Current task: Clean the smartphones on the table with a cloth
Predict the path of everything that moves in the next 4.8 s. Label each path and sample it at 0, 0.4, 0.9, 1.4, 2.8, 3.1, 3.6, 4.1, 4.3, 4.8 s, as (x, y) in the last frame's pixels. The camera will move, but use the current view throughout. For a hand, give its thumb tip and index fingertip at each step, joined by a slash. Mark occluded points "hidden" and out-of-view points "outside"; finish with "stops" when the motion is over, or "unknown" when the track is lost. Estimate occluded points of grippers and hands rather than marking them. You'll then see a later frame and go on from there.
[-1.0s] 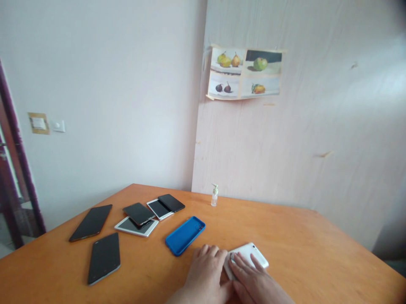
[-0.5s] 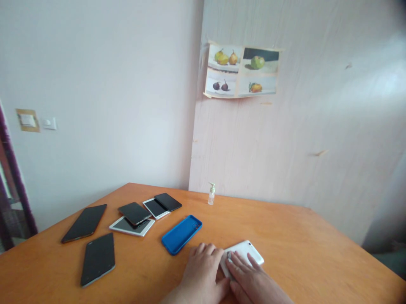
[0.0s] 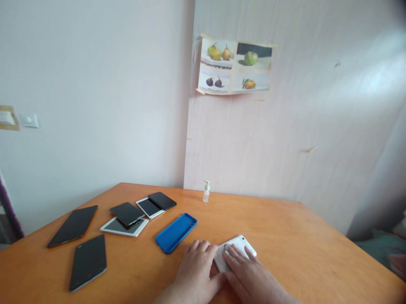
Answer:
small white cleaning cloth: (226, 248) (220, 250) (221, 248) (221, 245) (229, 253) (231, 255) (229, 256) (230, 257) (246, 246) (245, 247)
left hand: (222, 275)/(221, 259) (221, 276)/(221, 259) (220, 271)/(217, 239) (218, 270)/(218, 243) (219, 271)/(220, 252) stops
right hand: (229, 276)/(221, 253) (222, 278)/(212, 257) (221, 255)/(212, 246) (224, 266)/(216, 248) (221, 300)/(224, 255) (220, 300)/(228, 258) outside/(224, 257) outside/(224, 261) (233, 275)/(240, 247) (232, 271)/(240, 248)

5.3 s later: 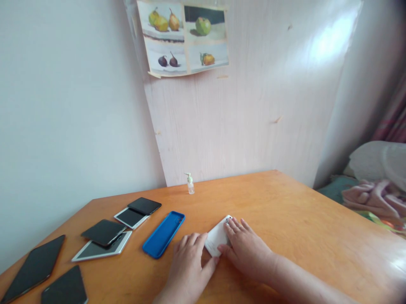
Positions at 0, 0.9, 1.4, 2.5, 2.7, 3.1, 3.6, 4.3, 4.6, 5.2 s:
white smartphone: (219, 236) (217, 239) (217, 240) (216, 239) (218, 239) (219, 239) (224, 231) (219, 239) (227, 230) (217, 240)
small white cleaning cloth: (228, 221) (222, 218) (221, 216) (217, 222) (218, 224) (225, 225) (210, 234) (223, 225) (221, 224) (217, 222)
left hand: (213, 257)/(211, 240) (213, 257)/(210, 237) (213, 258)/(205, 228) (211, 258)/(206, 229) stops
right hand: (220, 248)/(223, 225) (219, 237)/(219, 221) (217, 236)/(217, 220) (216, 244)/(214, 226) (224, 239)/(213, 232) (230, 226)/(224, 225) (219, 244)/(211, 238) (226, 231)/(223, 231) (213, 251)/(205, 236) (218, 238)/(217, 222)

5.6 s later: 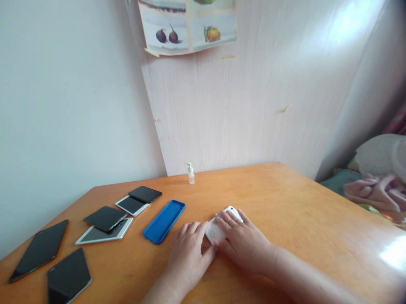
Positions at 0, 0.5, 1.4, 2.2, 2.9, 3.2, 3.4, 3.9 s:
small white cleaning cloth: (217, 217) (227, 211) (225, 222) (214, 231) (225, 210) (216, 215) hidden hidden
left hand: (214, 245)/(212, 227) (214, 245)/(212, 228) (215, 245)/(212, 227) (214, 245)/(212, 228) (213, 246)/(212, 227) (213, 246)/(210, 224) (211, 246)/(207, 218) (212, 245)/(205, 217)
right hand: (217, 240)/(217, 217) (221, 239)/(224, 216) (222, 248)/(225, 224) (215, 256)/(212, 231) (224, 229)/(221, 214) (221, 230)/(215, 217) (219, 229)/(215, 214) (221, 225)/(219, 211)

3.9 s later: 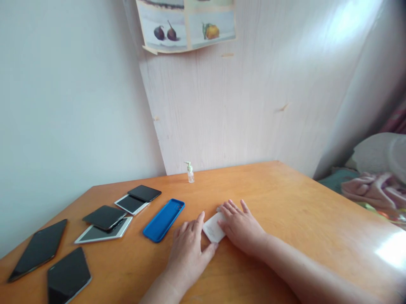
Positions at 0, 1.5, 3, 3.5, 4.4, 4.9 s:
white smartphone: (215, 227) (218, 221) (215, 217) (217, 218) (213, 220) (219, 227)
small white cleaning cloth: hidden hidden hidden (226, 201) (223, 210) (224, 209)
left hand: (211, 243)/(204, 215) (212, 239)/(211, 226) (206, 226)/(205, 228) (205, 224)/(205, 231) (205, 226)/(202, 226) (221, 248)/(205, 234)
right hand: (220, 223)/(218, 210) (226, 229)/(224, 231) (226, 211)/(216, 204) (232, 202)/(223, 196) (230, 212)/(224, 215) (231, 210)/(226, 211)

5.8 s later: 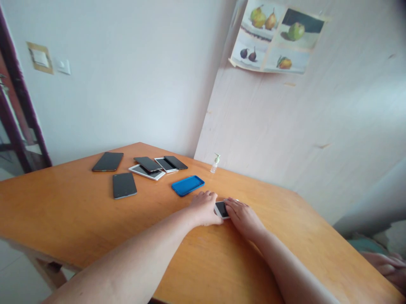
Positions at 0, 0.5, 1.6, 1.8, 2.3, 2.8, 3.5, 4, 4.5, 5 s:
white smartphone: (223, 209) (224, 209) (231, 209) (231, 208) (230, 209) (228, 209) (232, 208) stops
small white cleaning cloth: hidden hidden (228, 209) (227, 210) (233, 210) (234, 208) (220, 205) (224, 206) (228, 206) (238, 211)
left hand: (222, 222)/(216, 203) (222, 222)/(217, 201) (224, 220)/(218, 201) (224, 221)/(219, 200) (223, 222)/(219, 200) (223, 222)/(219, 200) (221, 219)/(220, 197) (223, 220)/(220, 196) (222, 220)/(220, 198) (216, 215)/(218, 197)
right hand: (229, 208)/(224, 204) (229, 207)/(225, 201) (224, 223)/(224, 210) (227, 224)/(224, 213) (232, 220)/(228, 218) (233, 213)/(229, 208) (224, 214)/(218, 206) (226, 213)/(221, 205) (230, 214)/(224, 211) (249, 203)/(243, 197)

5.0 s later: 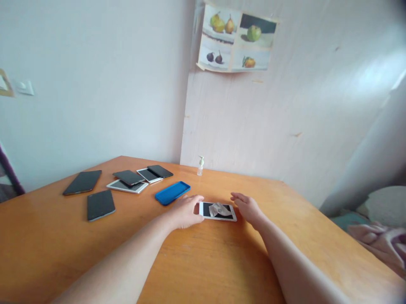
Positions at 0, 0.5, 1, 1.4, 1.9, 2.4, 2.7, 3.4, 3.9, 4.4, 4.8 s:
small white cleaning cloth: (219, 209) (219, 209) (219, 209) (222, 213) (228, 212) (223, 222) (228, 203) (225, 230) (226, 230) (228, 231) hidden
left hand: (203, 219)/(204, 200) (200, 208)/(204, 200) (204, 204)/(205, 200) (208, 211)/(212, 204) (210, 214)/(222, 213) (207, 236)/(213, 220) (216, 221)/(217, 206) (210, 251)/(215, 223) (224, 216)/(221, 199) (214, 251)/(218, 224) (230, 219)/(228, 204)
right hand: (236, 200)/(230, 195) (230, 207)/(224, 203) (231, 207)/(225, 201) (219, 227)/(222, 194) unknown

